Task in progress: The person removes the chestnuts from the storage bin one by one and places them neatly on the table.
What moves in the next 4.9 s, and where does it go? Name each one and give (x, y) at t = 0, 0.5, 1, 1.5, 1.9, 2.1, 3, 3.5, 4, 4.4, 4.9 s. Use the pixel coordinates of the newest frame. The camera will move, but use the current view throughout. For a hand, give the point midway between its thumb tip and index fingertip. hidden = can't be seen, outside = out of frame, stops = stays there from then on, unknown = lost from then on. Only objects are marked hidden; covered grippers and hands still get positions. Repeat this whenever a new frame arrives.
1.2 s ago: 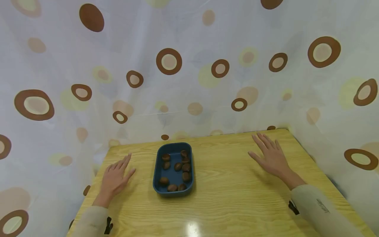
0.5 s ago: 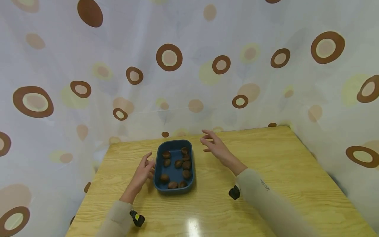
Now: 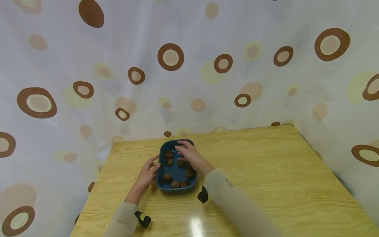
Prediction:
brown chestnut: (170, 162) (170, 162) (170, 162) (170, 162) (169, 167) (169, 169) (168, 169) (171, 163) (174, 157) (179, 153) (189, 146)
right hand: (182, 143) (176, 150) (174, 152) (171, 163) (173, 167) (173, 168) (173, 169) (174, 162) (177, 157) (183, 152) (193, 145)

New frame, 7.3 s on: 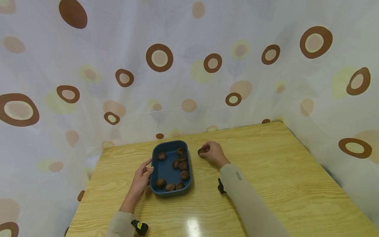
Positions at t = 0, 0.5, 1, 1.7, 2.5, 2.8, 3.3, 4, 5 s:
brown chestnut: (162, 155) (162, 155) (162, 155) (162, 155) (162, 155) (162, 155) (162, 155) (165, 160) (165, 163)
right hand: (205, 150) (205, 150) (205, 149) (188, 139) (170, 144) (170, 144) (170, 148) (169, 157) (169, 161)

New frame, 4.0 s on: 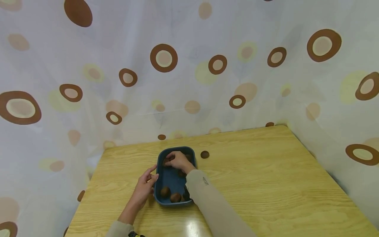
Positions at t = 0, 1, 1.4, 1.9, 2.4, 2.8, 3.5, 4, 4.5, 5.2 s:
brown chestnut: (168, 162) (167, 165) (168, 163) (165, 159) (173, 151) (182, 147) (204, 143) (211, 145) (213, 149) (212, 152)
right hand: (171, 159) (171, 162) (172, 160) (169, 157) (177, 150) (186, 144) (207, 140) (214, 142) (217, 146) (216, 148)

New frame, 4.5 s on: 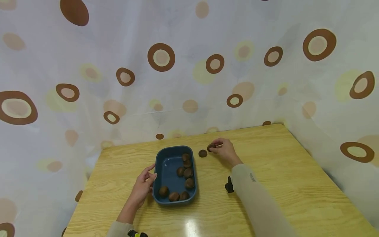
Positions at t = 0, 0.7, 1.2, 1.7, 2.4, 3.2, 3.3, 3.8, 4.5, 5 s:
right hand: (215, 145) (214, 148) (214, 148) (214, 148) (215, 146) (217, 145) (216, 144) (208, 140) (185, 147) (169, 163)

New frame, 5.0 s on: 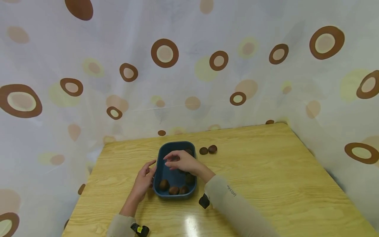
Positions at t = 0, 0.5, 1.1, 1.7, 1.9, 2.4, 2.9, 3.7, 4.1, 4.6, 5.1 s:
brown chestnut: (164, 185) (164, 185) (163, 183) (164, 183) (164, 183) (164, 181) (164, 176) (170, 167) (176, 159) (189, 150) (204, 144)
right hand: (171, 160) (169, 170) (167, 180) (168, 181) (168, 180) (168, 177) (168, 173) (175, 164) (180, 157) (193, 147) (208, 141)

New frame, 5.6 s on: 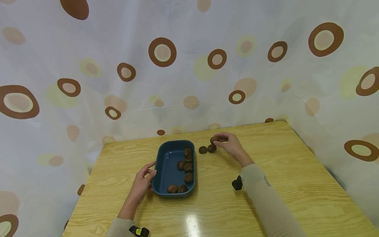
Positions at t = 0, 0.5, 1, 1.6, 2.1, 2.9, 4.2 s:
brown chestnut: (214, 140) (219, 142) (221, 145) stops
right hand: (217, 138) (222, 139) (224, 142) (224, 144) (224, 144) (224, 144) (221, 139)

